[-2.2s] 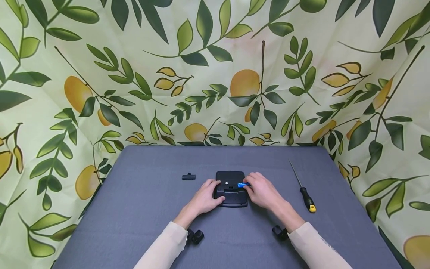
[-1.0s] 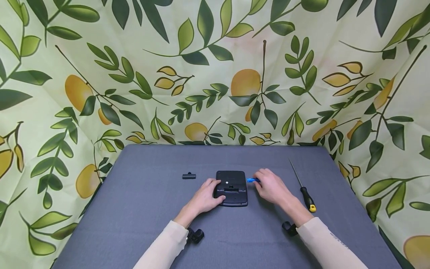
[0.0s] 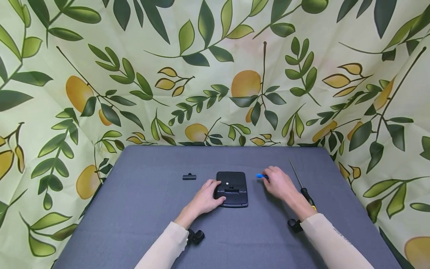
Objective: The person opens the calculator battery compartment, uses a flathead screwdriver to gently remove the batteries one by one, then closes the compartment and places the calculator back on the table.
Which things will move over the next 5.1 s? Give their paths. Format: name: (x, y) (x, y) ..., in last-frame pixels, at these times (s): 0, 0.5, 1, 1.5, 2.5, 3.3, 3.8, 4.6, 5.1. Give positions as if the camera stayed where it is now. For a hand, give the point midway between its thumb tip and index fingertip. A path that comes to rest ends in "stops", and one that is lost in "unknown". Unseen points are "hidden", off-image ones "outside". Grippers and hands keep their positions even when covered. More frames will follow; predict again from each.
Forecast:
right hand: (266, 179) (269, 177) (268, 175) (267, 172) (269, 173) (271, 172) (270, 174) (262, 181) (256, 188)

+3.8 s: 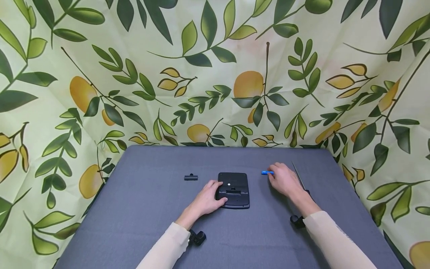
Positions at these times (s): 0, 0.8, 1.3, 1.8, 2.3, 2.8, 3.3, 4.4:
right hand: (272, 175) (264, 182) (257, 189) (250, 192) (245, 192) stops

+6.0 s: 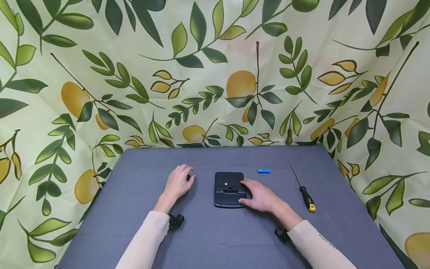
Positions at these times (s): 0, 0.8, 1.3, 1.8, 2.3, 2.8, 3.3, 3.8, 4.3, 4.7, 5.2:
black battery cover: (189, 178) (189, 178) (189, 178) (189, 179) (190, 180) (191, 182) (194, 183) (198, 183) (203, 182) (209, 183) (216, 183)
left hand: (195, 174) (192, 178) (191, 178) (191, 180) (193, 181) (194, 184) (197, 184) (201, 185) (206, 184) (212, 184) (220, 184)

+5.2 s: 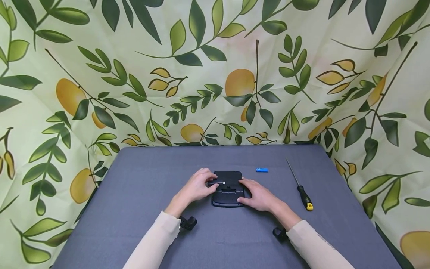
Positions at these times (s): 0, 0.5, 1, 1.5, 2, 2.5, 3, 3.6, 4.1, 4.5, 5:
black battery cover: (214, 182) (220, 184) (225, 185) (228, 187) stops
left hand: (219, 183) (224, 185) (230, 187) (232, 188) (233, 189) stops

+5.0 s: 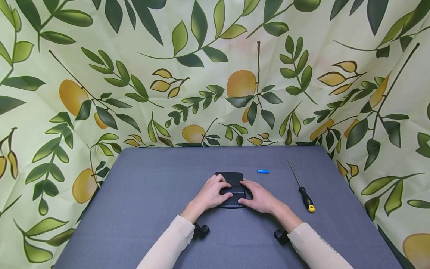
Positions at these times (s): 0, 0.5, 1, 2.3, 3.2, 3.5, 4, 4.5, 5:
left hand: (234, 193) (234, 192) (234, 193) (229, 192) (220, 193) stops

